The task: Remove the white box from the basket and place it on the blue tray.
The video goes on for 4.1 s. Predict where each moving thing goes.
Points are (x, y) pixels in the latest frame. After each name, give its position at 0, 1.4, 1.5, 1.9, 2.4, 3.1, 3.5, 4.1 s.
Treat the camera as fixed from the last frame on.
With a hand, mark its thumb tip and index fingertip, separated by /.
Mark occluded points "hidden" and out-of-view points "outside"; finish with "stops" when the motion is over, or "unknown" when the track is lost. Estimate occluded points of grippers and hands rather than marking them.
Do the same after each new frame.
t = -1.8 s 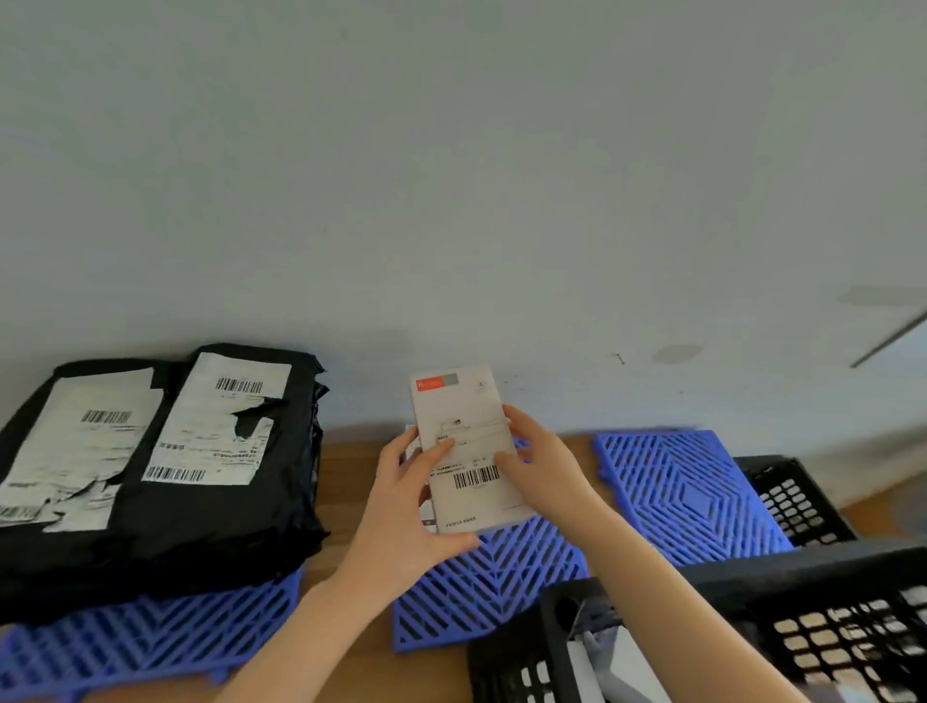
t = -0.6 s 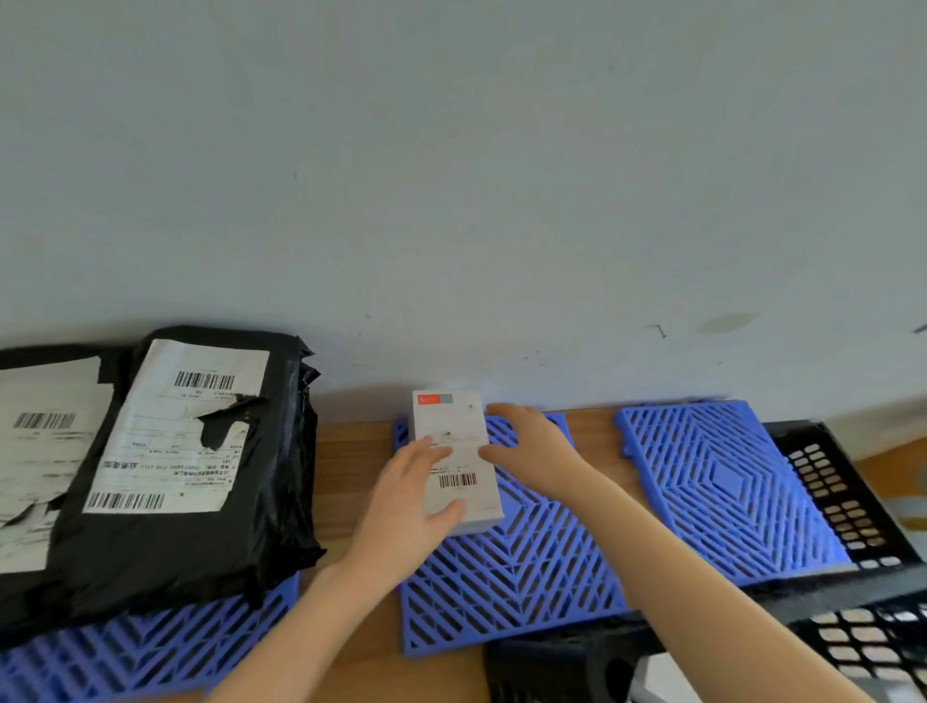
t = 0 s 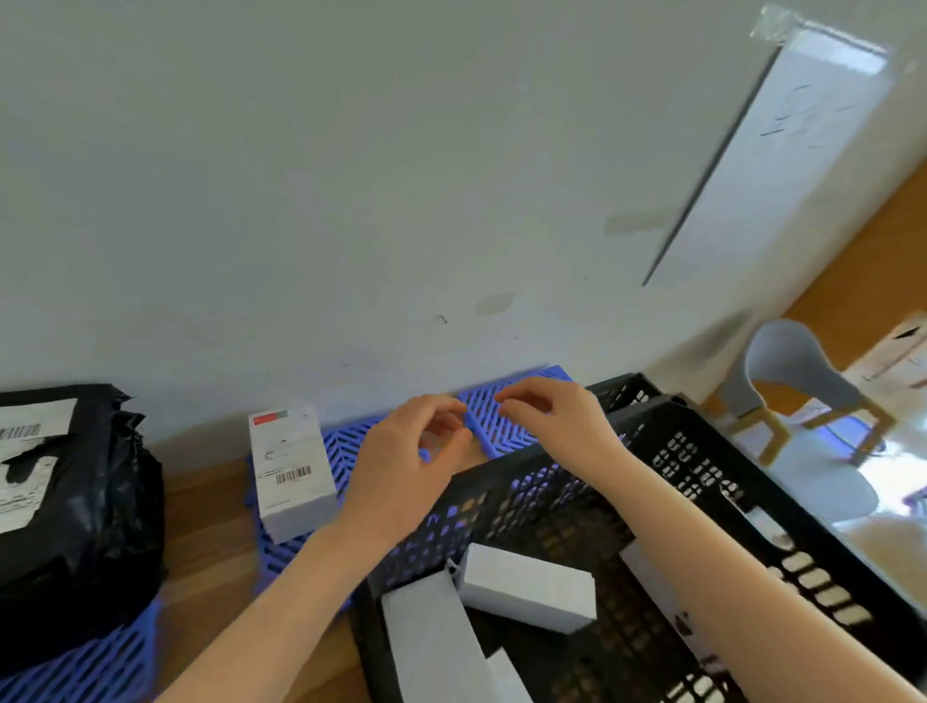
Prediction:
white box with product picture: (669, 594) (727, 596) (714, 589) (659, 570) (634, 480) (375, 400) (299, 418) (299, 451)
left hand: (465, 435)/(466, 415) (644, 589)/(640, 533) (638, 585)/(633, 530) (614, 578)/(603, 501) (626, 482)/(590, 408) (357, 495)/(311, 415) (258, 494)/(237, 442) (268, 493)/(247, 480)
right hand: (503, 406)/(494, 404) (678, 587)/(662, 525) (681, 589)/(663, 529) (661, 575)/(633, 497) (670, 531)/(682, 459) (396, 504)/(427, 374) (307, 454)/(319, 397) (302, 473)/(303, 420)

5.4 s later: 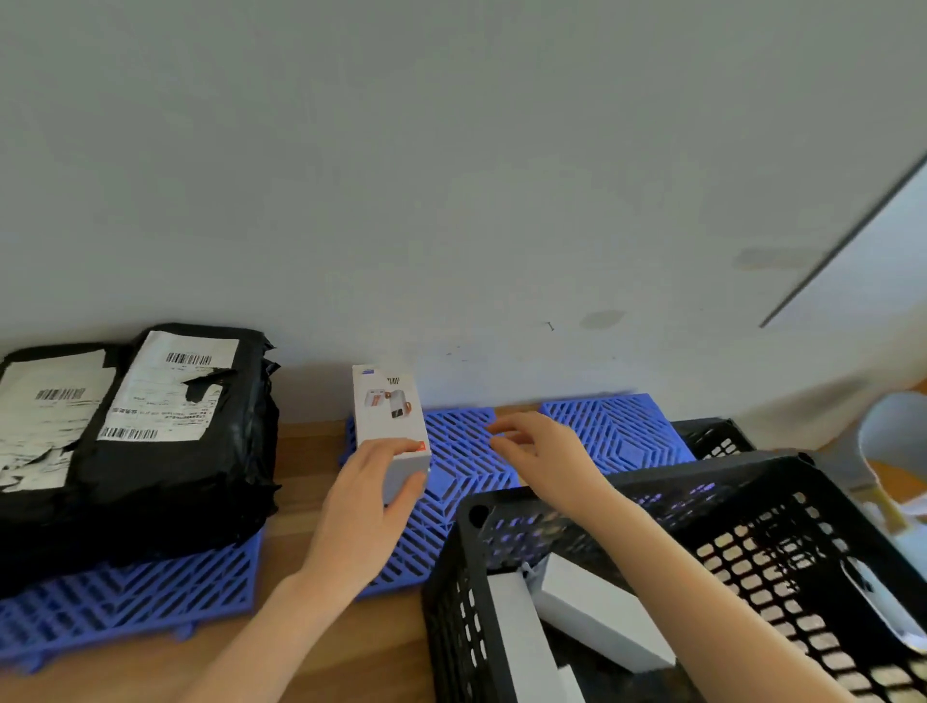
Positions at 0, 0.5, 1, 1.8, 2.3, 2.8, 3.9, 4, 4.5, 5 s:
large black plastic basket: (681, 594) (681, 594) (681, 594) (681, 594) (681, 594) (650, 663) (705, 694) (704, 697) outside (640, 700)
left hand: (423, 475)/(420, 446) (546, 592)/(539, 546) (668, 699)/(646, 634) outside outside outside outside outside outside outside
right hand: (490, 435)/(485, 423) (595, 528)/(574, 489) (675, 597)/(648, 541) (779, 623)/(740, 582) (827, 615)/(785, 576) (913, 615)/(857, 594) outside/(831, 602) outside/(824, 607) (888, 638)/(765, 605) (791, 629)/(697, 596)

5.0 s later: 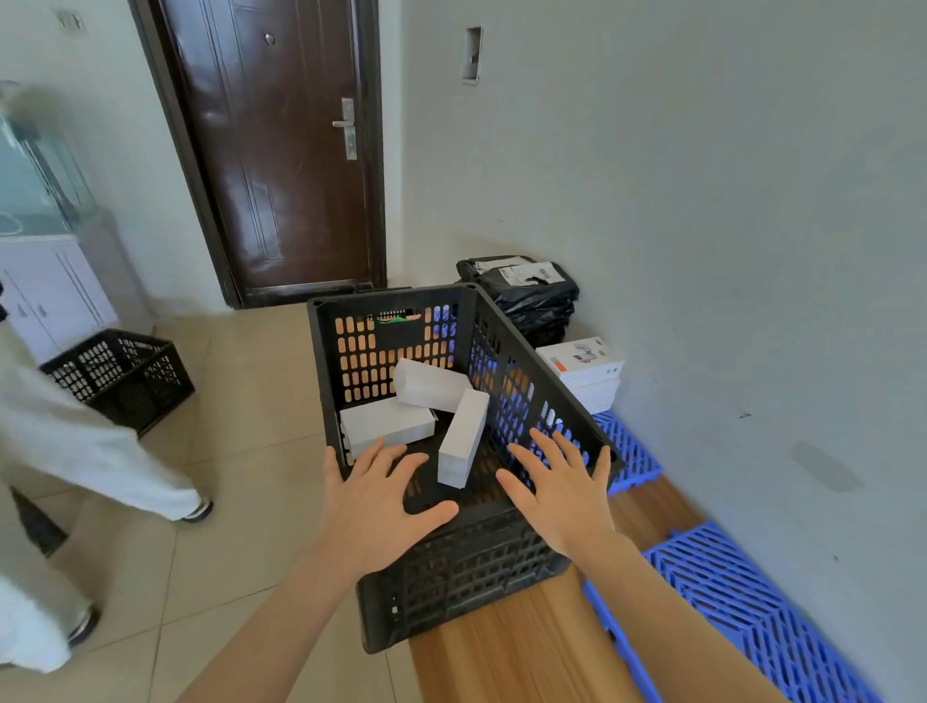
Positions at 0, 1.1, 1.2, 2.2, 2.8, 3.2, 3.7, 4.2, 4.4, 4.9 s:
plain white box: (463, 436) (463, 436) (463, 436) (458, 419) (461, 384) (527, 337) (748, 446) (782, 609) (764, 620) (758, 620)
large black plastic basket: (452, 452) (436, 444) (437, 445) (480, 476) stops
left hand: (452, 498)/(424, 448) (441, 487)/(423, 442) (443, 482)/(420, 438) (436, 406)/(440, 398) (438, 394)/(442, 379) (509, 390)/(496, 336) (711, 521)/(706, 432) (744, 648)/(754, 576) (733, 656)/(743, 592) (734, 650)/(741, 597)
right hand: (503, 468)/(510, 438) (503, 459)/(509, 434) (502, 459)/(510, 431) (437, 421)/(467, 399) (453, 401)/(478, 362) (530, 369)/(554, 328) (758, 504)/(808, 466) (787, 655)/(832, 642) (768, 664)/(804, 654) (763, 664)/(795, 661)

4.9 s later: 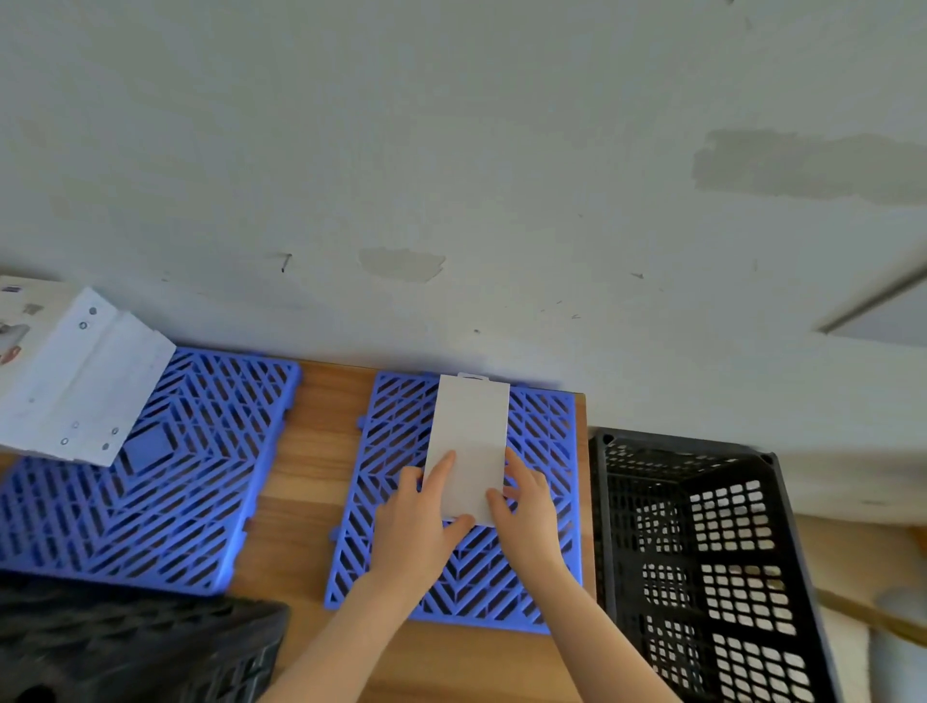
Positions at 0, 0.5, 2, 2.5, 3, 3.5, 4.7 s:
plain white box: (468, 448) (476, 506) stops
plain white box: hidden hidden outside outside outside outside (455, 450)
left hand: (472, 508)/(444, 444) (449, 506)/(432, 454) outside outside outside outside (469, 670)/(389, 530)
right hand: (495, 487)/(508, 447) (509, 502)/(523, 454) outside outside outside outside outside/(562, 548)

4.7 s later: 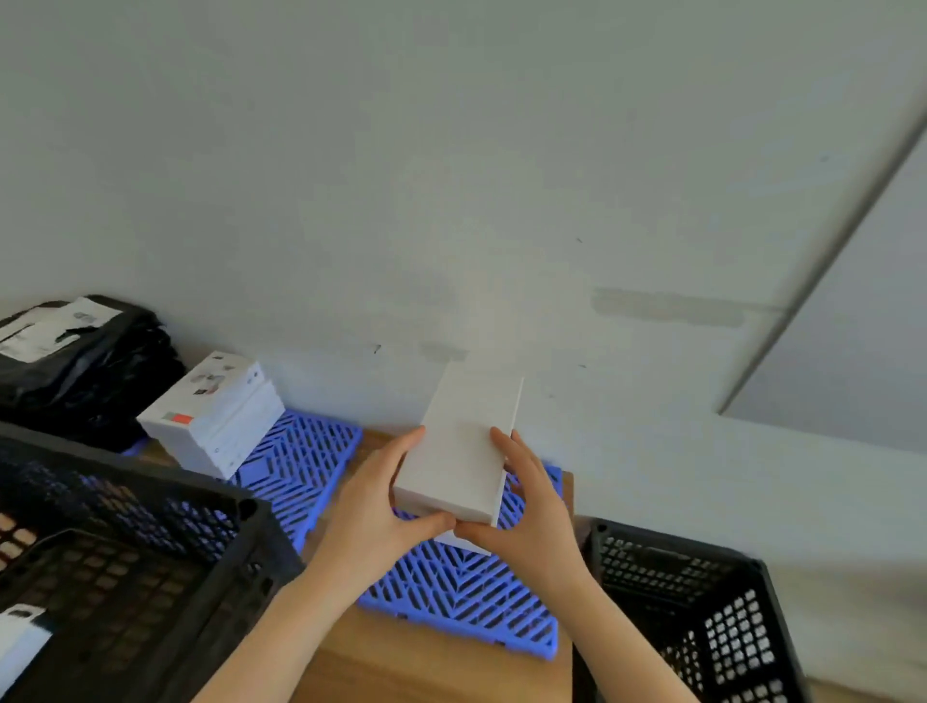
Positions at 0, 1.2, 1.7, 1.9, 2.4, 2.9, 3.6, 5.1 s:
plain white box: (461, 442) (477, 470) (466, 494) stops
plain white box with hang tab: (17, 645) (17, 645) (17, 645) (17, 645) (17, 645) outside outside (122, 479)
left hand: (453, 516)/(424, 428) (456, 495)/(445, 442) (263, 458)/(244, 402) (152, 497)/(126, 434) outside outside outside (13, 464)/(13, 426)
right hand: (449, 523)/(494, 430) (490, 515)/(505, 458) (349, 489)/(336, 448) (222, 496)/(205, 456) outside outside outside (145, 540)/(72, 479)

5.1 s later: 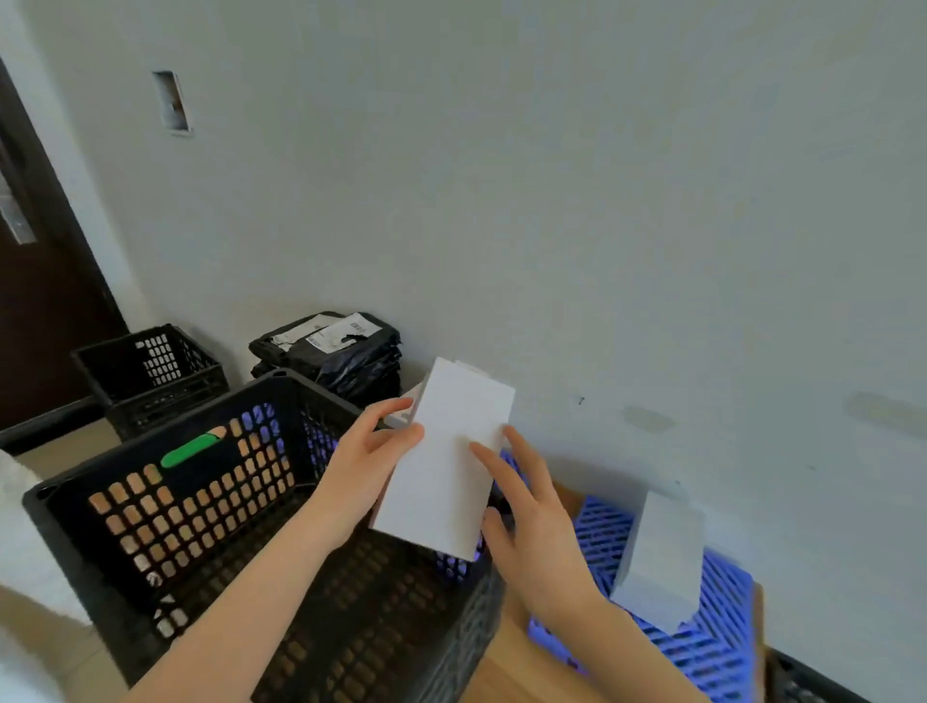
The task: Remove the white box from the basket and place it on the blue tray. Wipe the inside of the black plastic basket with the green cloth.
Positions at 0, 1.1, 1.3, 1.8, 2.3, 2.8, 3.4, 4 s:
plain white box with hang tab: (445, 457) (700, 544) (686, 543) (681, 524) (680, 533) (680, 533) (680, 533) hidden
left hand: (417, 426)/(415, 400) (705, 610)/(696, 519) (683, 596)/(679, 524) (671, 569)/(671, 505) (662, 540)/(658, 477) (555, 524)/(554, 464) (111, 534)/(125, 477) outside
right hand: (485, 506)/(469, 446) (696, 589)/(724, 547) (681, 584)/(710, 544) (667, 561)/(702, 526) (694, 548)/(713, 509) (588, 532)/(594, 490) (135, 512)/(152, 467) outside/(1, 377)

